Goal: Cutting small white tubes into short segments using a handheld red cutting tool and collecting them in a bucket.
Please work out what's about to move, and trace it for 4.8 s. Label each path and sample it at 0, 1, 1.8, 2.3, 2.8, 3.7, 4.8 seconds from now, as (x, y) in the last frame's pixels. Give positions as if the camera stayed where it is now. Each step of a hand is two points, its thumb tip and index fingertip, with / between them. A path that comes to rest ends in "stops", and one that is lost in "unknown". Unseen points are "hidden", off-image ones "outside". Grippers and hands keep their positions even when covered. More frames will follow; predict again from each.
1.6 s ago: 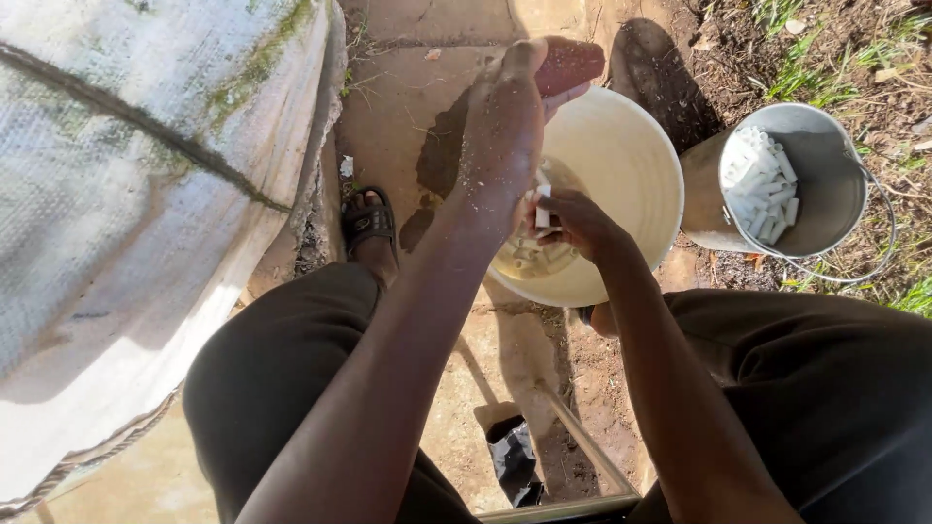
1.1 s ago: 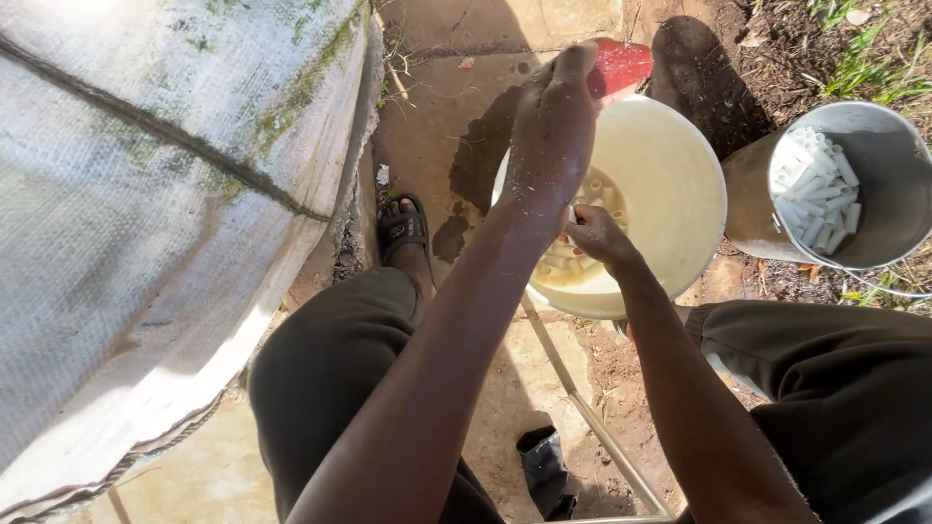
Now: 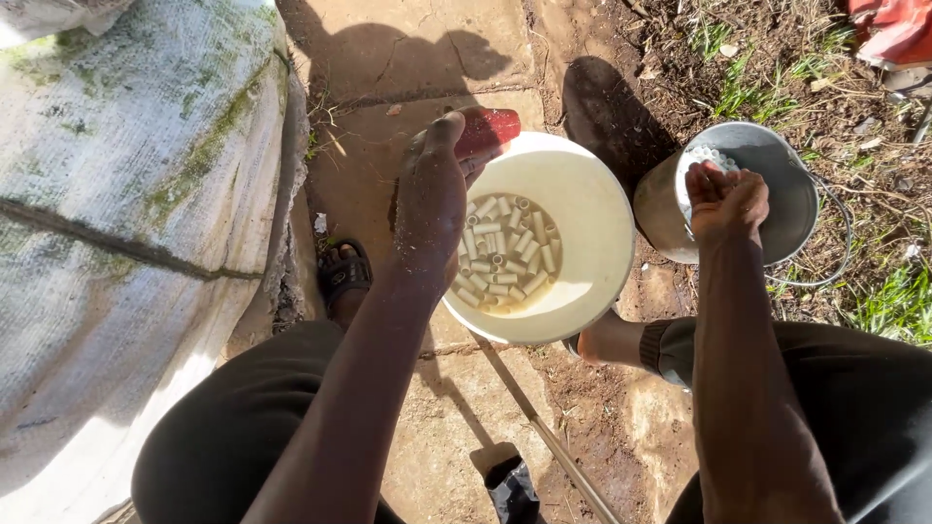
dark red handheld tool: (485, 131) (431, 127) (453, 141) (449, 119) (465, 139) (526, 129) (494, 100)
short white tube: hidden hidden (515, 197) (503, 106) (458, 113) (454, 147) (456, 138)
left hand: (448, 121)/(486, 127) (388, 122)/(446, 115) (431, 125)/(455, 145) (414, 86)/(389, 62) (434, 76)/(450, 78) (425, 95)/(472, 88) (446, 94)/(464, 112)
right hand: (737, 180)/(730, 176) (522, 269)/(525, 264) (489, 218)/(489, 190) (487, 119)/(480, 96) (471, 85)/(470, 91) (547, 10)/(514, 56) (486, 106)/(483, 107)

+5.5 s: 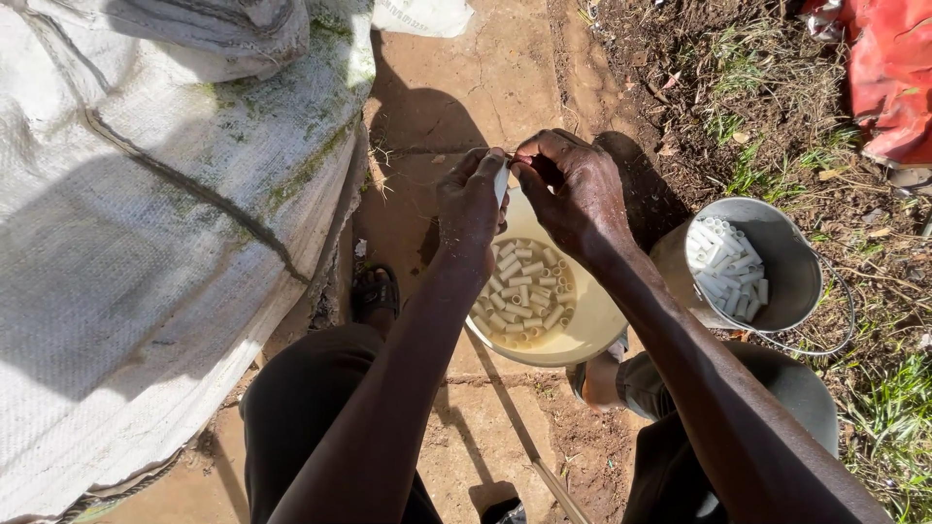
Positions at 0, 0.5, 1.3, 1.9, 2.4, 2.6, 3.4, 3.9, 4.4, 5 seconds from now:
dark red handheld tool: (524, 160) (526, 158) (524, 172) (522, 174) (523, 178) (527, 166) (510, 197) (511, 192) (542, 141) (524, 141)
right hand: (517, 189)/(517, 189) (522, 163)/(520, 163) (509, 191)/(507, 189) (516, 188)/(511, 184) (512, 199)/(511, 200) (509, 197)/(511, 199) (506, 202)/(513, 210) (506, 186)/(514, 199) (536, 142)/(542, 156) (530, 145)/(533, 155)

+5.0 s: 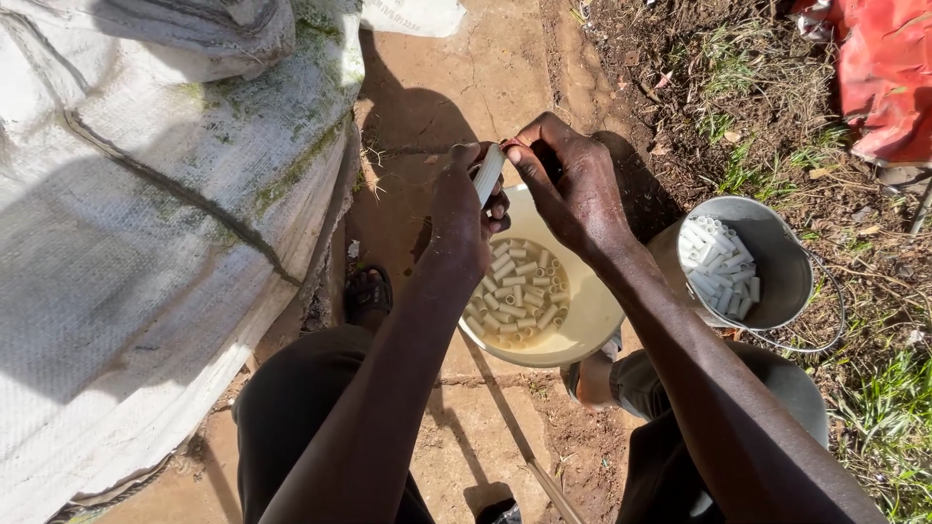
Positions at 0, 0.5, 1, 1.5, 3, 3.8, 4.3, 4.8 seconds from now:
dark red handheld tool: (513, 146) (477, 196) (555, 180) (496, 165) (534, 152) (510, 162) (495, 175) (502, 168)
short white tube: (488, 175) (482, 176) (491, 175) (480, 173) (495, 169) (475, 173) (471, 179) (473, 187)
left hand: (477, 157)/(500, 167) (455, 149)/(503, 160) (473, 152)/(504, 159) (464, 139)/(492, 148) (459, 133)/(503, 136) (437, 135)/(490, 128) (443, 143)/(490, 149) (445, 148)/(491, 152)
right hand: (518, 150)/(521, 160) (476, 184)/(484, 198) (545, 127)/(534, 154) (494, 173)/(499, 157) (538, 145)/(528, 134) (497, 164)/(492, 155) (491, 176)/(485, 170) (498, 179)/(492, 173)

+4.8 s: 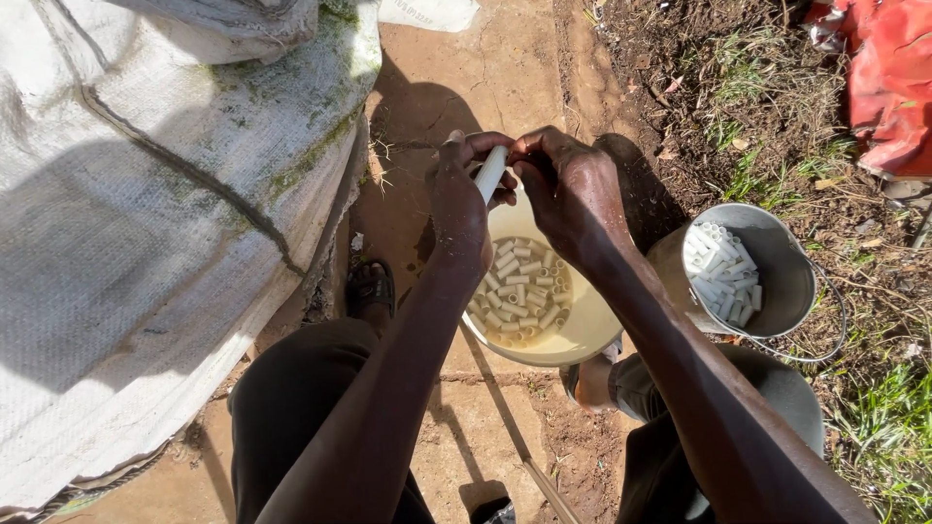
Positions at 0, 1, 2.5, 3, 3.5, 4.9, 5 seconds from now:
dark red handheld tool: (521, 154) (504, 169) (508, 145) (492, 198) (533, 146) (517, 176) (506, 190)
left hand: (463, 132)/(510, 139) (438, 152)/(504, 144) (458, 121)/(489, 117) (412, 121)/(498, 135) (420, 113)/(506, 119) (438, 114)/(508, 141) (435, 115)/(507, 141)
right hand: (517, 165)/(511, 159) (492, 181)/(492, 160) (501, 157)/(512, 132) (473, 185)/(477, 168) (532, 146)/(525, 135) (504, 177)/(501, 177) (500, 183)/(498, 184)

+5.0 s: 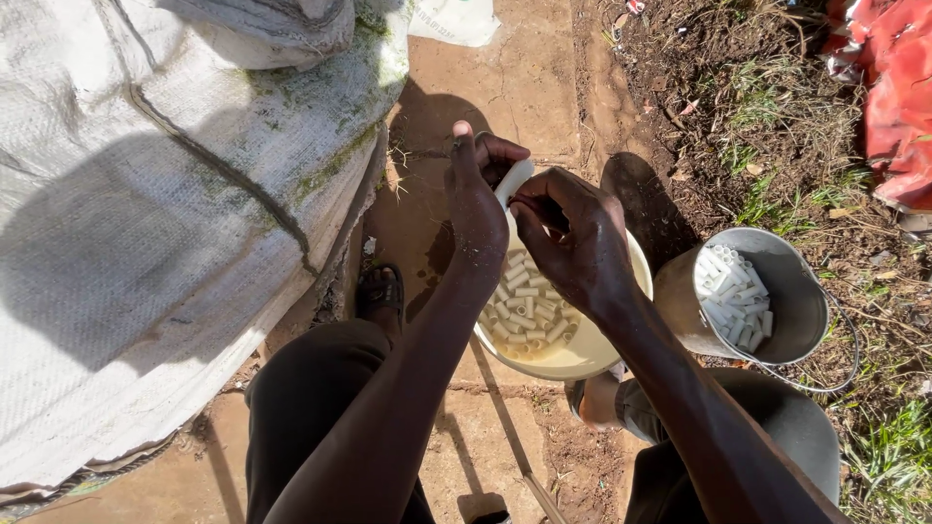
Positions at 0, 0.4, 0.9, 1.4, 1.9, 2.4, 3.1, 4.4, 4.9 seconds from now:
dark red handheld tool: (526, 205) (535, 193) (533, 197) (573, 221) (571, 218) (571, 176) (529, 212) (526, 224) (530, 238)
short white tube: (513, 183) (515, 185) (514, 185) (535, 193) (522, 181) (523, 176) (506, 185) (508, 198) (510, 202)
left hand: (461, 130)/(527, 159) (463, 129)/(536, 157) (457, 133)/(535, 161) (491, 129)/(548, 125) (473, 128)/(543, 124) (488, 127)/(527, 131) (479, 135)/(518, 137) (480, 138)/(522, 154) (485, 145)/(522, 158)
right hand: (520, 198)/(518, 199) (528, 191)/(529, 197) (519, 198)/(522, 201) (548, 165)/(548, 184) (551, 167)/(549, 172) (562, 158)/(552, 174) (523, 181)/(530, 173) (522, 190)/(522, 191) (515, 184)/(516, 189)

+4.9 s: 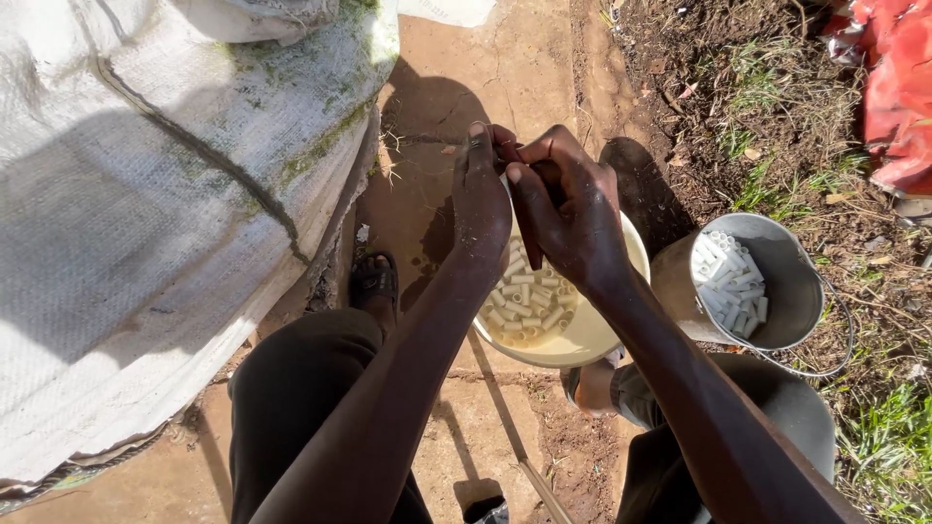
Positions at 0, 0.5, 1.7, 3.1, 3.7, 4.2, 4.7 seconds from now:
dark red handheld tool: (527, 218) (538, 205) (558, 169) (524, 144) (526, 128) (507, 159) (521, 168)
short white tube: (505, 182) (518, 182) (526, 163) (519, 169) (532, 171) (528, 252) hidden
left hand: (479, 120)/(518, 135) (489, 128)/(528, 140) (470, 122)/(515, 129) (502, 113)/(521, 145) (488, 113)/(520, 109) (491, 123)/(514, 127) (500, 134)/(537, 156)
right hand: (512, 161)/(512, 166) (525, 160)/(524, 162) (543, 137)/(551, 134) (581, 134)/(568, 137) (549, 140)/(515, 136) (515, 261)/(525, 258) (522, 282)/(525, 284)

